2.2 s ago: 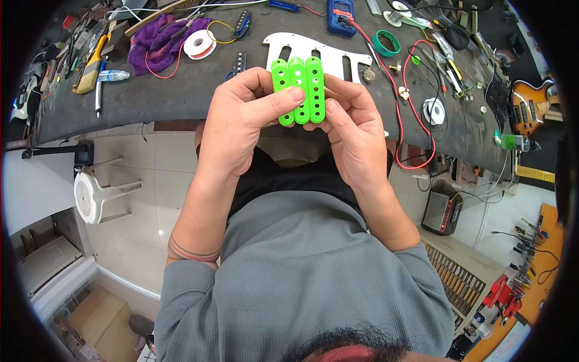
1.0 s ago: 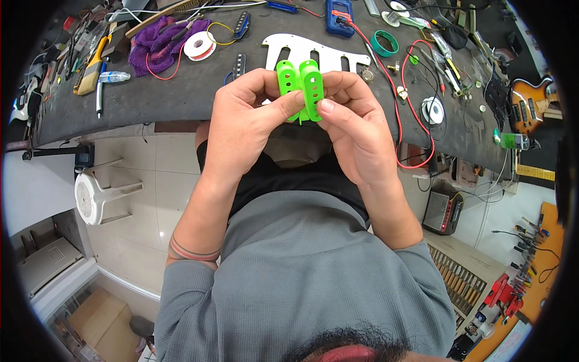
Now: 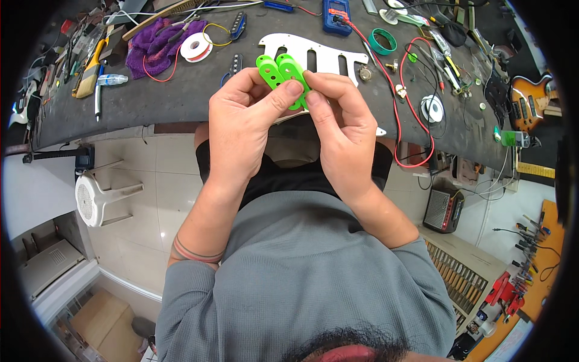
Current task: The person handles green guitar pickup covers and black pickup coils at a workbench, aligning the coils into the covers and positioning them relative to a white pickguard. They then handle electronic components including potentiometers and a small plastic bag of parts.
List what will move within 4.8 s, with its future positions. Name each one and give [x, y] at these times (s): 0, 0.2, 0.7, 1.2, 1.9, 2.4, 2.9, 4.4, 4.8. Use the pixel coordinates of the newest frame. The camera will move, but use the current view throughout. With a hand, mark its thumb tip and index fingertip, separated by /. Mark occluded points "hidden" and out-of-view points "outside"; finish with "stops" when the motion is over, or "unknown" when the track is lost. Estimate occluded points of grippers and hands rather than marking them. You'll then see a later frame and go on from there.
green pickup cover: [274, 80] [276, 81] [278, 84] [277, 82] [273, 84] [276, 91] stops
green pickup cover: [286, 81] [287, 81] [297, 87] [292, 76] [288, 79] [292, 87] stops
green pickup cover: [295, 80] [298, 85] [314, 85] [310, 76] [305, 78] [307, 85] stops
left hand: [293, 80]/[291, 73] [288, 80]/[290, 73] [297, 86]/[295, 78] [290, 80]/[290, 75] [288, 84]/[286, 78] [290, 86]/[289, 88] [296, 87]/[296, 93] stops
right hand: [311, 96]/[305, 80] [322, 95]/[310, 79] [316, 95]/[323, 65] [303, 111]/[314, 69] [319, 100]/[314, 73] [325, 100]/[316, 78] [330, 103]/[323, 82] stops

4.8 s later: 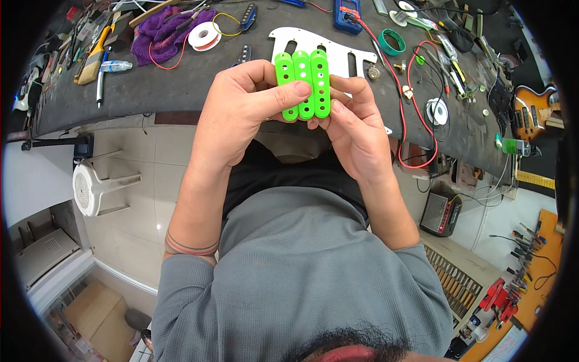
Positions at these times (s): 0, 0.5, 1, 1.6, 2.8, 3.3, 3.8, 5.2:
green pickup cover: [287, 86] [286, 86] [286, 84] [207, 44] [205, 69] [217, 60] [273, 84] [230, 81]
green pickup cover: [303, 84] [303, 84] [302, 82] [291, 4] [290, 14] stops
green pickup cover: [320, 83] [319, 83] [319, 81] outside [298, 10] stops
black pickup coil with blue wire: [245, 55] [245, 55] [245, 55] [245, 55] [240, 57] [222, 54] [272, 67] hidden
left hand: [308, 84]/[302, 85] [306, 81]/[301, 84] [302, 81]/[299, 82] [210, 37]/[217, 33] [197, 73]/[195, 54] [223, 79]/[200, 58] [260, 99]/[253, 71] [226, 94]/[219, 79]
right hand: [337, 102]/[333, 81] [336, 101]/[334, 82] [337, 99]/[332, 80] [298, 3]/outside [262, 58]/[246, 52] [252, 56]/[249, 45] [295, 90]/[286, 68] [266, 48]/[252, 37]

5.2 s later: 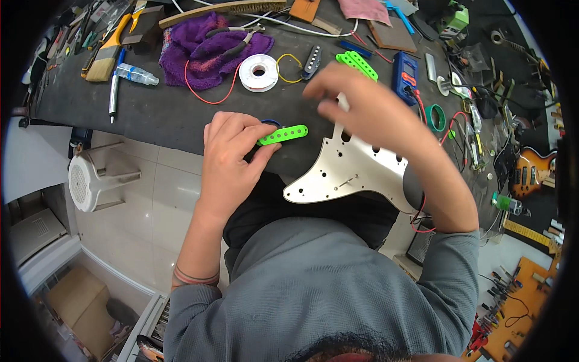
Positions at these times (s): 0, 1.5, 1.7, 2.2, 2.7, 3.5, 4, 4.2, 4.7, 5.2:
green pickup cover: [282, 135] [310, 83] [311, 82] [310, 83] [315, 74] [369, 68] [371, 81] [370, 80] [369, 82] [306, 97]
black pickup coil with red wire: [355, 48] [355, 48] [355, 48] [355, 48] [355, 48] [369, 81] [370, 90] [370, 88] [371, 89] [367, 30]
left hand: [274, 147]/[272, 130] [299, 93]/[298, 80] [299, 93]/[299, 81] [298, 95]/[297, 79] [298, 86]/[299, 64] [352, 76]/[360, 57] [352, 87]/[360, 70] [352, 88]/[359, 71] [346, 88]/[359, 70] [280, 111]/[287, 87]
right hand: [327, 106]/[313, 88] [338, 85]/[332, 75] [339, 86]/[332, 77] [385, 66]/[380, 50] [371, 57]/[373, 47] [393, 73]/[368, 68] [396, 79]/[371, 78] [396, 80]/[369, 78] [395, 82]/[369, 80] [385, 36]/[370, 32]

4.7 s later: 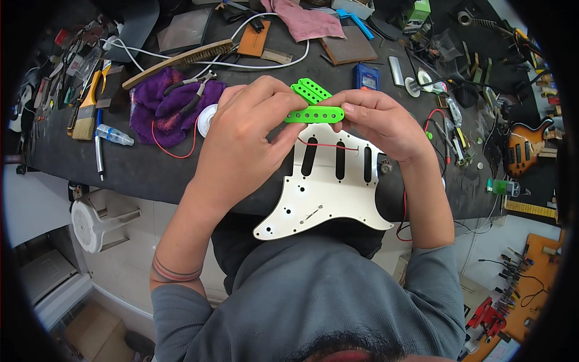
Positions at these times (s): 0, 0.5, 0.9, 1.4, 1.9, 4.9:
green pickup cover: [313, 115] [248, 150] [244, 180] [249, 178] [248, 181] hidden
black pickup coil with red wire: [317, 120] [313, 51] [301, 53] stops
left hand: [292, 126]/[298, 107] [231, 165]/[228, 146] [237, 191]/[233, 181] stops
right hand: [343, 105]/[319, 108] [333, 51]/[320, 49] [322, 54]/[314, 47] [330, 52]/[326, 44] [265, 180]/[265, 171] [403, 164]/[414, 155]

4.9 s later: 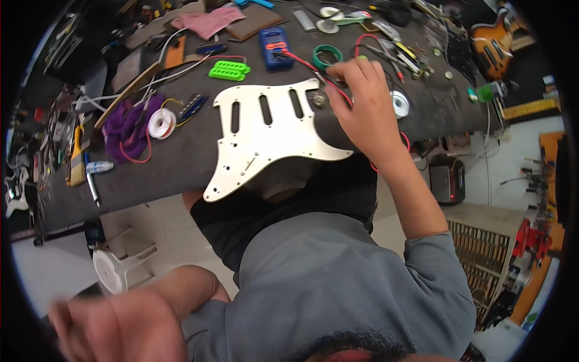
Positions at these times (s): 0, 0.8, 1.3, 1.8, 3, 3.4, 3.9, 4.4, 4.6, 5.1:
green pickup cover: [227, 75] [222, 76] [216, 77] [183, 122] [193, 142] [194, 144] [190, 146] [189, 150] [188, 148] [248, 92]
black pickup coil with yellow wire: [193, 107] [190, 98] [142, 137] [176, 135] [196, 146] [196, 147] [192, 150] [190, 153] [189, 152] [193, 101]
right hand: [330, 89]/[332, 74] [236, 82]/[233, 70] [229, 77]/[223, 72] [194, 129]/[192, 110] [207, 148]/[194, 128] [207, 151]/[195, 133] [204, 153]/[193, 137] [203, 155]/[190, 139] [203, 154]/[189, 138] [263, 104]/[260, 88]

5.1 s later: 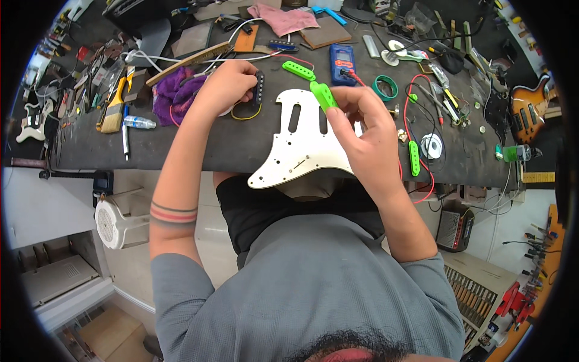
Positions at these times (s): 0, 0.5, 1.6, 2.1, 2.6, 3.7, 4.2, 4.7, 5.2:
green pickup cover: [326, 100] [365, 156] [388, 153] [404, 154] [425, 162] [453, 208] [395, 171] [378, 170] [367, 170]
black pickup coil with red wire: [282, 45] [282, 45] [240, 1] [382, 126] [410, 158] [443, 199] [392, 168] [372, 165] [367, 174]
left hand: [252, 81]/[257, 79] [251, 44]/[253, 40] [224, 3]/outside [352, 107]/[348, 93] [387, 133]/[378, 122] [432, 196]/[430, 168] [386, 174]/[383, 142] [366, 171]/[359, 147] [356, 176]/[354, 154]
right hand: [332, 114]/[333, 99] [367, 165]/[369, 151] [392, 163]/[390, 149] [407, 166]/[402, 152] [424, 177]/[423, 157] [446, 219]/[465, 209] [390, 186]/[408, 169] [376, 184]/[391, 168] [366, 183]/[379, 168]

